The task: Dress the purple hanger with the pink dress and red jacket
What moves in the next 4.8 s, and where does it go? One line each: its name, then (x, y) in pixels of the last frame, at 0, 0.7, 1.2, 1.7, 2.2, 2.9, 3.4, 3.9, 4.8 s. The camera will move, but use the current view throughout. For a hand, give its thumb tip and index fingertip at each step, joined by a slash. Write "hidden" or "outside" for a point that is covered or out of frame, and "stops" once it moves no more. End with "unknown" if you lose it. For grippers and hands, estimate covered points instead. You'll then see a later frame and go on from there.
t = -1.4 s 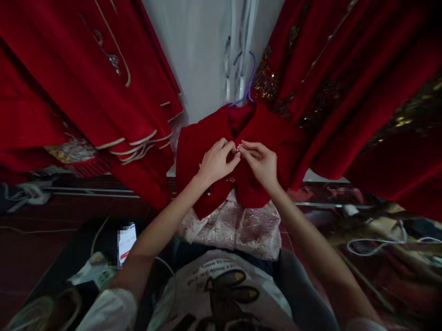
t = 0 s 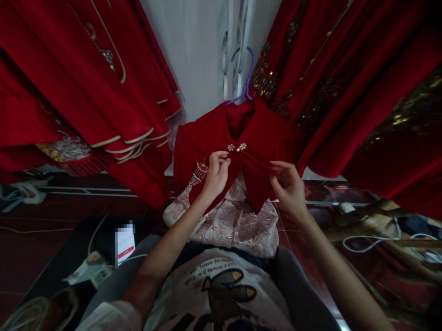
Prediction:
red jacket: (238, 152) (233, 158) (235, 155) (236, 154) (233, 159) stops
left hand: (226, 159)/(230, 155) (205, 166)/(200, 162) (204, 161)/(204, 160) (206, 164)/(206, 161) (206, 196)/(210, 193) (214, 194)/(213, 191) (216, 195)/(214, 192) (218, 195)/(216, 191) (199, 187)/(200, 183)
right hand: (271, 176)/(271, 163) (225, 178)/(221, 172) (212, 161)/(209, 158) (210, 160)/(207, 159) (226, 188)/(227, 182) (219, 195)/(221, 187) (219, 192)/(218, 188) (219, 192)/(217, 187) (239, 176)/(234, 174)

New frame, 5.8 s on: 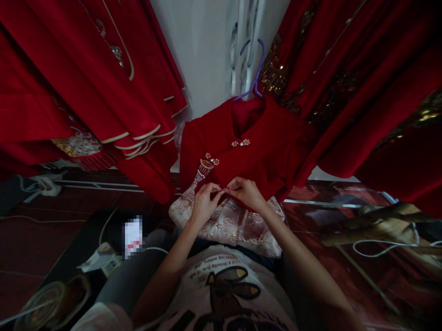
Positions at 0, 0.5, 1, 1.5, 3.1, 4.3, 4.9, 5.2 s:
red jacket: (240, 158) (242, 157) (242, 157) (250, 157) (254, 122) (194, 174) stops
pink brocade dress: (229, 225) (229, 225) (229, 225) (229, 225) (233, 197) (232, 197) (232, 203) (233, 203)
purple hanger: (254, 87) (254, 87) (254, 87) (254, 87) (255, 96) (256, 99) (240, 106) (245, 107)
left hand: (223, 192)/(221, 192) (213, 163)/(215, 158) (219, 156)/(222, 155) (245, 144)/(244, 141) unknown
right hand: (225, 190)/(228, 189) (236, 191)/(238, 189) (236, 193)/(237, 190) (246, 201)/(245, 198) (290, 122)/(306, 130) (327, 150)/(325, 149) (312, 158)/(308, 156) (329, 156)/(329, 153)

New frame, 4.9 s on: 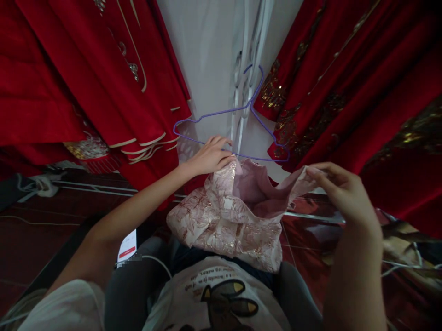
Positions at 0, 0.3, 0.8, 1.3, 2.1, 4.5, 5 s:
red jacket: (195, 184) (195, 184) (195, 184) (195, 184) hidden hidden (176, 167)
purple hanger: (242, 120) (247, 120) (246, 119) (240, 119) (252, 118) stops
left hand: (234, 160)/(230, 160) (227, 161)/(223, 164) (225, 163)/(221, 164) (216, 158)/(210, 159) (236, 163)/(233, 166) unknown
right hand: (309, 171)/(305, 169) (325, 170)/(326, 167) (322, 163)/(323, 159) (334, 154)/(338, 148) (295, 130)/(293, 129) (292, 135)/(286, 138) (296, 135)/(293, 136)

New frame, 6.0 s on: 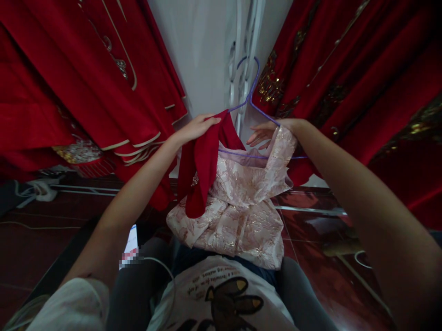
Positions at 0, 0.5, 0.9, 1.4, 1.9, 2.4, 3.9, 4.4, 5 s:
red jacket: (204, 158) (203, 156) (205, 158) (208, 153) (214, 152) (238, 137) (241, 166) stops
left hand: (221, 119)/(220, 124) (217, 119)/(218, 125) (216, 119)/(215, 127) (219, 122)/(213, 129) (221, 127)/(217, 130) (225, 132)/(219, 130) (232, 160)/(233, 157) (241, 160)/(240, 160) (241, 160)/(241, 162)

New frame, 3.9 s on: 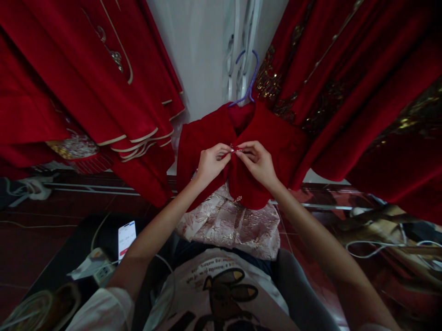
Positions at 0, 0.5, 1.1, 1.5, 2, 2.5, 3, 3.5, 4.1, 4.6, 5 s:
left hand: (230, 155)/(231, 152) (239, 154)/(238, 154) (239, 155)/(239, 157) (239, 155)/(239, 158) (216, 152)/(218, 156) (209, 167)/(204, 163) (208, 162)/(209, 161) (211, 163)/(209, 158) (211, 162)/(209, 158) (210, 163)/(210, 158) (209, 164)/(210, 162)
right hand: (238, 154)/(239, 148) (244, 151)/(241, 142) (241, 154)/(241, 143) (242, 153)/(242, 144) (231, 182)/(231, 171) (245, 170)/(247, 162) (233, 174)/(227, 169) (214, 162)/(212, 157) (214, 162)/(212, 159) stops

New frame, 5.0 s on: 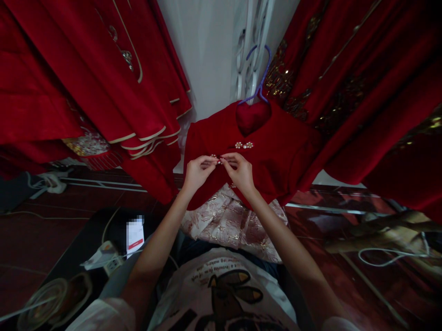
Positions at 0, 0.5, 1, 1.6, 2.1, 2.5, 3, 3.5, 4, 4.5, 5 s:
left hand: (216, 164)/(217, 161) (212, 194)/(211, 185) (225, 194)/(222, 188) (224, 193)/(222, 188) (222, 192)/(222, 188) (217, 189)/(217, 182) (222, 191)/(221, 188) (224, 190)/(221, 190) (218, 164)/(220, 159) (221, 161)/(220, 162) (248, 150)/(247, 145)
right hand: (224, 160)/(222, 158) (237, 194)/(237, 183) (238, 195)/(239, 188) (227, 188)/(228, 185) (227, 188)/(225, 185) (231, 187)/(228, 185) (232, 188)/(232, 184) (228, 190)/(227, 188) (237, 194)/(236, 192) (239, 193)/(237, 191) (252, 201)/(248, 199)

